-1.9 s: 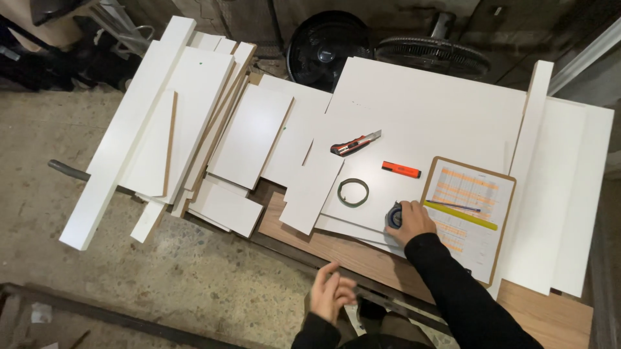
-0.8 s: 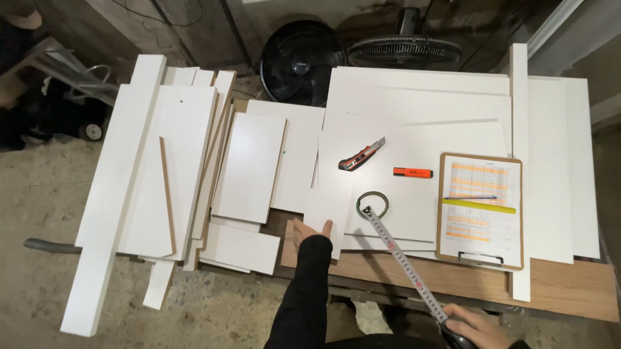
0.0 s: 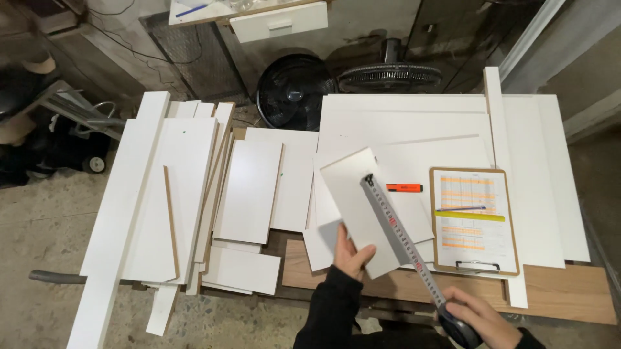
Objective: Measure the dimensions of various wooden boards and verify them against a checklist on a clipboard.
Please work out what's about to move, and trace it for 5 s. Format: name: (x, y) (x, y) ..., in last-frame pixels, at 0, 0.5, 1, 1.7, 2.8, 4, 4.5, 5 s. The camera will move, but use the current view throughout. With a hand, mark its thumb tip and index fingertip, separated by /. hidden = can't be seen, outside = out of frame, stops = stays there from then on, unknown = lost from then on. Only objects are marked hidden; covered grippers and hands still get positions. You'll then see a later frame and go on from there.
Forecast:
tape measure: (458, 327) (525, 294) (525, 285) (592, 265) (586, 265) outside outside outside
small white board: (360, 212) (428, 187) (434, 195) (393, 155) (374, 155) (349, 182) (339, 183) (338, 183)
left hand: (373, 248)/(355, 216) (419, 196)/(409, 171) (418, 179)/(411, 170) (365, 144)/(364, 129) (342, 149)/(342, 127) (293, 194)/(307, 146) (283, 195)/(298, 145) (280, 193)/(300, 142)
right hand: (450, 306)/(442, 308) (507, 265)/(500, 269) (502, 265)/(500, 265) (552, 269)/(558, 235) (551, 268)/(563, 226) (599, 289)/outside (595, 291)/outside (607, 303)/outside

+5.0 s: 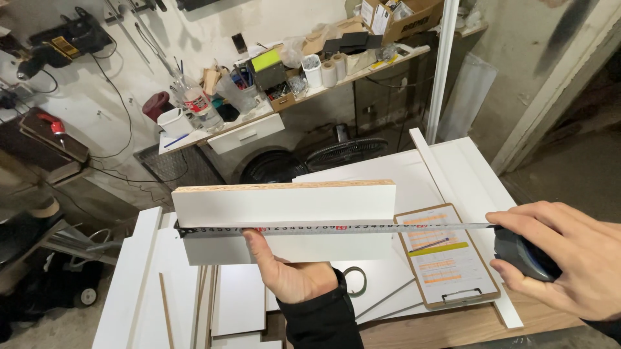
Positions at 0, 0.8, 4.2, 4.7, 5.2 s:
tape measure: (525, 254) (524, 256) hidden hidden (571, 220)
small white board: (286, 222) (284, 223) (320, 248) (315, 246) (322, 263)
left hand: (244, 234)/(255, 201) (243, 234)/(254, 201) (297, 220)/(315, 208) (297, 220)/(315, 210) (308, 232)/(321, 234)

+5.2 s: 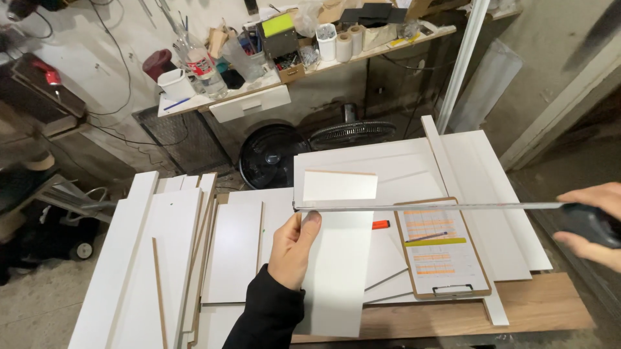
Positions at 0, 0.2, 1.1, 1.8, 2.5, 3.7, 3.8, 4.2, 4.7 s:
tape measure: (589, 224) (542, 250) (527, 294) (517, 247) stops
small white board: (335, 252) (331, 273) (373, 273) (371, 254) stops
clipboard with checklist: (441, 248) (441, 248) (441, 248) (445, 241) (459, 277) (506, 344) (514, 347) outside outside
blue ballpoint pen: (427, 237) (427, 237) (427, 237) (427, 237) (427, 237) (555, 240) (588, 260) (608, 278) outside
yellow ruler strip: (435, 242) (435, 242) (435, 242) (435, 242) (435, 242) (467, 296) (473, 298) (482, 310) (491, 310)
left hand: (315, 215)/(327, 217) (322, 244)/(330, 243) (357, 260)/(355, 262) (424, 291)/(402, 289) (405, 279)/(405, 279) (415, 287)/(410, 282) (422, 292)/(416, 284) (447, 327)/(436, 291) (440, 336)/(441, 328)
right hand: (567, 232)/(573, 195) (515, 261)/(525, 232) (511, 299)/(536, 277) (469, 256)/(482, 247) (498, 289)/(496, 277) (570, 292)/(567, 285) (555, 306)/(575, 307) (550, 318)/outside (585, 320)/outside

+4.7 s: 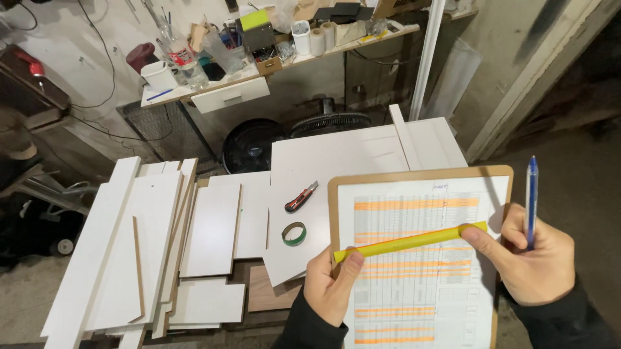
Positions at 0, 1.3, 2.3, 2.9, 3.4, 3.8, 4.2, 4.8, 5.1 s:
clipboard with checklist: (417, 262) (409, 296) (410, 301) (410, 302) (409, 301) (408, 300) stops
blue ballpoint pen: (531, 202) (512, 218) (517, 228) (519, 232) (516, 233) (513, 231) (505, 230) (499, 227) (498, 229)
yellow ruler strip: (409, 242) (401, 252) (401, 257) (401, 260) (399, 260) stops
left hand: (358, 253)/(366, 255) (347, 253)/(356, 259) (347, 256)/(351, 253) stops
right hand: (470, 236)/(519, 254) (459, 255)/(506, 267) (463, 258)/(511, 279) (466, 260)/(513, 282) (465, 262)/(511, 282) (463, 261)/(508, 281) (459, 259)/(504, 279) (456, 258)/(500, 275) (456, 259)/(498, 276)

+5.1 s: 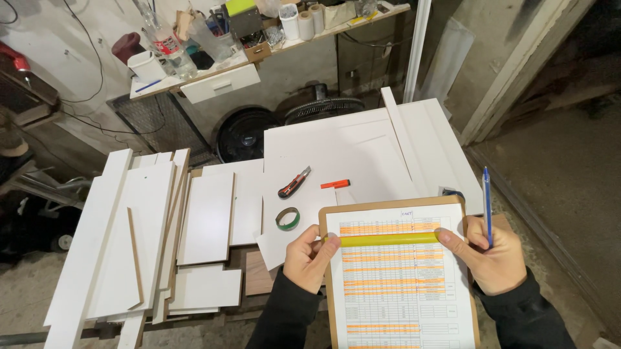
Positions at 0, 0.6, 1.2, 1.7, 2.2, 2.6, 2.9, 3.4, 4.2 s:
blue ballpoint pen: (487, 207) (489, 208) (491, 211) (493, 211) (495, 211) (495, 210) (495, 212) stops

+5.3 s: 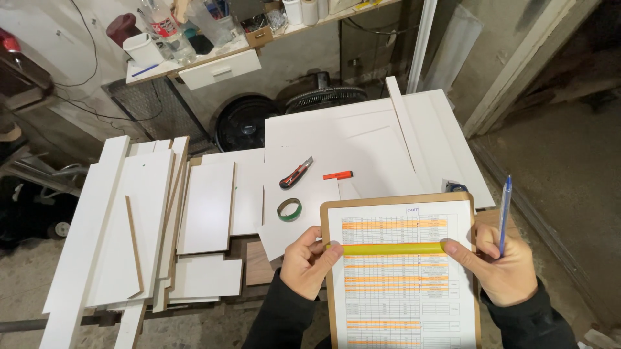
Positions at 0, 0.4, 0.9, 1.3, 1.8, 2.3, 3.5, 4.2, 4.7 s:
blue ballpoint pen: (505, 215) (506, 216) (508, 218) (510, 220) (508, 220) (507, 220) (510, 226) stops
right hand: (451, 247)/(496, 260) (452, 248)/(496, 260) (454, 249)/(499, 262) (456, 250)/(500, 263) (455, 250)/(499, 264) (453, 252)/(497, 265) (455, 256)/(498, 269) stops

